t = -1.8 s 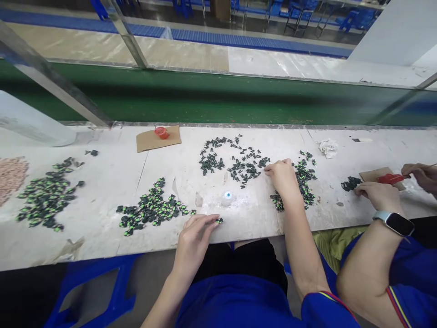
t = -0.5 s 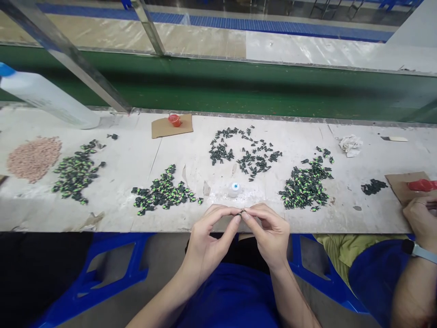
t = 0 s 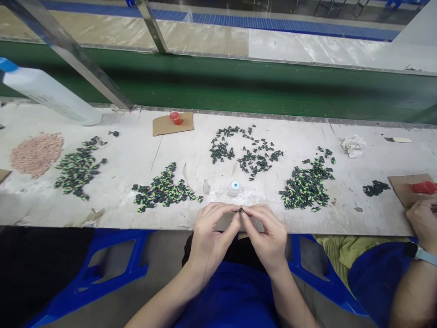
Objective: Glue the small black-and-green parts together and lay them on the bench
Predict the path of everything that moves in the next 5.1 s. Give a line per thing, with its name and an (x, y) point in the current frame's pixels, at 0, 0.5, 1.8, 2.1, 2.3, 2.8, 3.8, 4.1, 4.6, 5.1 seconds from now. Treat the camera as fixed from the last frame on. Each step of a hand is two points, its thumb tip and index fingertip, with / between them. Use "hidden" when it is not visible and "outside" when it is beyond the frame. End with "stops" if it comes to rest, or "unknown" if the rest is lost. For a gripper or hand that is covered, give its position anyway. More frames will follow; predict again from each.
small glue bottle with blue tip: (234, 189) (234, 189) (236, 190) (241, 190) (249, 198) (246, 198) (245, 199) (245, 199) (247, 198) (264, 190)
small black-and-green part: hidden hidden (201, 196) (217, 203) (219, 204) stops
left hand: (236, 214)/(241, 213) (233, 210)/(243, 215) (200, 198)/(202, 199) (212, 203)/(216, 205) (216, 205)/(218, 202) (217, 204)/(218, 203) (218, 205)/(217, 203) (217, 204)/(217, 203) (217, 206)/(217, 204) (215, 182)/(216, 182)
right hand: (245, 215)/(238, 210) (244, 217)/(244, 213) (229, 195)/(236, 184) (234, 199)/(240, 190) (246, 199)/(247, 195) (243, 195)/(244, 202) (243, 196)/(244, 202) (243, 197)/(243, 203) (248, 195)/(248, 201) (256, 195)/(272, 189)

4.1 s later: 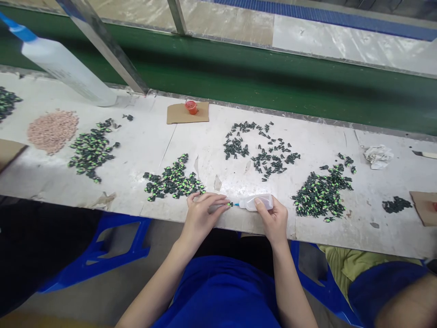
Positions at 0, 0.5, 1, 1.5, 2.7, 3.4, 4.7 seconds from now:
small glue bottle with blue tip: (258, 202) (260, 202) (279, 196) (274, 195) stops
small black-and-green part: (231, 204) (231, 204) (231, 206) (231, 206) (236, 213) (247, 224) hidden
tiny black piece: hidden hidden hidden hidden (238, 211) (248, 222) hidden
left hand: (228, 204)/(227, 203) (227, 205)/(227, 203) (228, 181)/(229, 180) (229, 165)/(233, 166) (232, 210)/(237, 213) (247, 226)/(248, 222) (210, 196)/(214, 191)
right hand: (256, 200)/(254, 206) (262, 199)/(260, 205) (270, 200)/(287, 196) (269, 218)/(284, 212) (240, 213)/(238, 214) (251, 225)/(263, 222) (310, 212)/(315, 206)

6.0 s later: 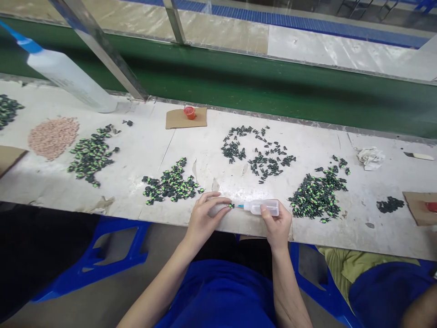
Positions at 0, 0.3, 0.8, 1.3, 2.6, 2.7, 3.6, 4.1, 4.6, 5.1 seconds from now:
small glue bottle with blue tip: (262, 208) (260, 207) (259, 207) (259, 207) (271, 206) (277, 201) (271, 195) stops
small black-and-green part: (232, 206) (233, 205) (232, 205) (232, 205) (233, 205) (237, 205) (240, 206) (238, 206) (243, 214) (248, 220)
tiny black piece: hidden hidden hidden hidden hidden hidden (241, 184) (248, 208) (246, 212) (249, 218)
left hand: (228, 206)/(230, 203) (228, 207)/(230, 204) (228, 206)/(230, 203) (228, 206)/(230, 203) (228, 207)/(230, 204) (232, 207)/(234, 205) (238, 183)/(241, 184) (235, 207)/(240, 203) (239, 212)/(245, 214) (239, 218)/(251, 220)
right hand: (261, 205)/(261, 210) (258, 205)/(258, 211) (258, 204)/(259, 213) (258, 204)/(259, 214) (271, 206)/(269, 206) (273, 206)/(278, 201) (258, 217)/(266, 206) (251, 211)/(247, 206) (248, 217)/(243, 213) (251, 222)/(248, 222)

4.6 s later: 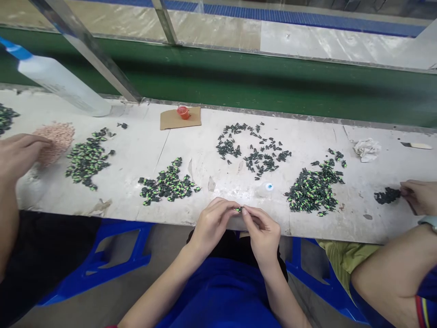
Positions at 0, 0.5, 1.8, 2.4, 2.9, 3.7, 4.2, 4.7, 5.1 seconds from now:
small glue bottle with blue tip: (266, 190) (266, 190) (266, 190) (265, 190) (270, 201) (254, 203) stops
small black-and-green part: (238, 210) (242, 215) (254, 219) hidden hidden hidden hidden hidden hidden
tiny black piece: (242, 208) (244, 213) (255, 217) hidden hidden hidden hidden hidden hidden
left hand: (234, 208)/(241, 210) (234, 213)/(245, 214) (248, 219)/(251, 208) (199, 188)/(206, 187) (232, 206)/(231, 202) (227, 206)/(227, 203) stops
right hand: (244, 212)/(239, 209) (247, 217)/(243, 217) (261, 220)/(260, 217) (259, 196)/(268, 186) (264, 204)/(268, 197) (252, 201)/(254, 208) stops

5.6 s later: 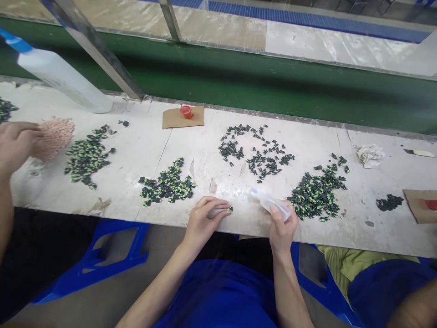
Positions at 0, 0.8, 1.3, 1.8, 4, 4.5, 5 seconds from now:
small glue bottle with blue tip: (272, 204) (269, 194) stops
small black-and-green part: (231, 209) (231, 210) (231, 209) (234, 215) hidden hidden (298, 219)
tiny black piece: hidden (235, 175) (240, 208) (236, 212) hidden hidden hidden
left hand: (229, 209)/(230, 206) (232, 174)/(235, 178) (229, 212)/(232, 205) (230, 213)/(236, 214) unknown
right hand: (269, 205)/(272, 207) (257, 218)/(268, 210) (243, 212)/(237, 210) (238, 213)/(234, 212) (333, 227)/(333, 222) (327, 216)/(328, 212) (298, 223)/(302, 217)

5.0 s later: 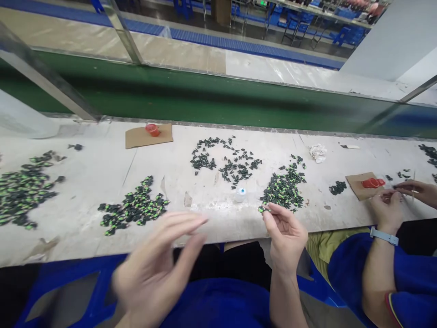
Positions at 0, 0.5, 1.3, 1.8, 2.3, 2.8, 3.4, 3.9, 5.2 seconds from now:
small glue bottle with blue tip: (241, 194) (241, 194) (241, 194) (240, 191) (255, 197) (261, 201) (262, 203) (256, 206) (238, 210)
small black-and-green part: (264, 209) (235, 221) hidden hidden hidden hidden hidden hidden hidden
pile of black-and-green parts: (134, 207) (134, 207) (133, 204) (136, 204) (162, 207) (170, 202) stops
small black-and-green part: hidden hidden hidden hidden hidden hidden hidden (208, 208) (215, 215)
left hand: (205, 237)/(208, 222) (227, 223)/(237, 221) (150, 184)/(152, 179) (184, 189)/(186, 188) (152, 196)/(142, 187) (203, 202)/(202, 195) (206, 207)/(213, 205) (204, 211)/(208, 212) (209, 216)/(213, 213)
right hand: (264, 212)/(268, 207) (236, 223)/(240, 216) (272, 195)/(277, 189) (236, 199)/(241, 187) (246, 202)/(253, 195) (257, 205)/(258, 197) (258, 207)/(261, 203) (257, 204)/(251, 200) (236, 207)/(237, 216)

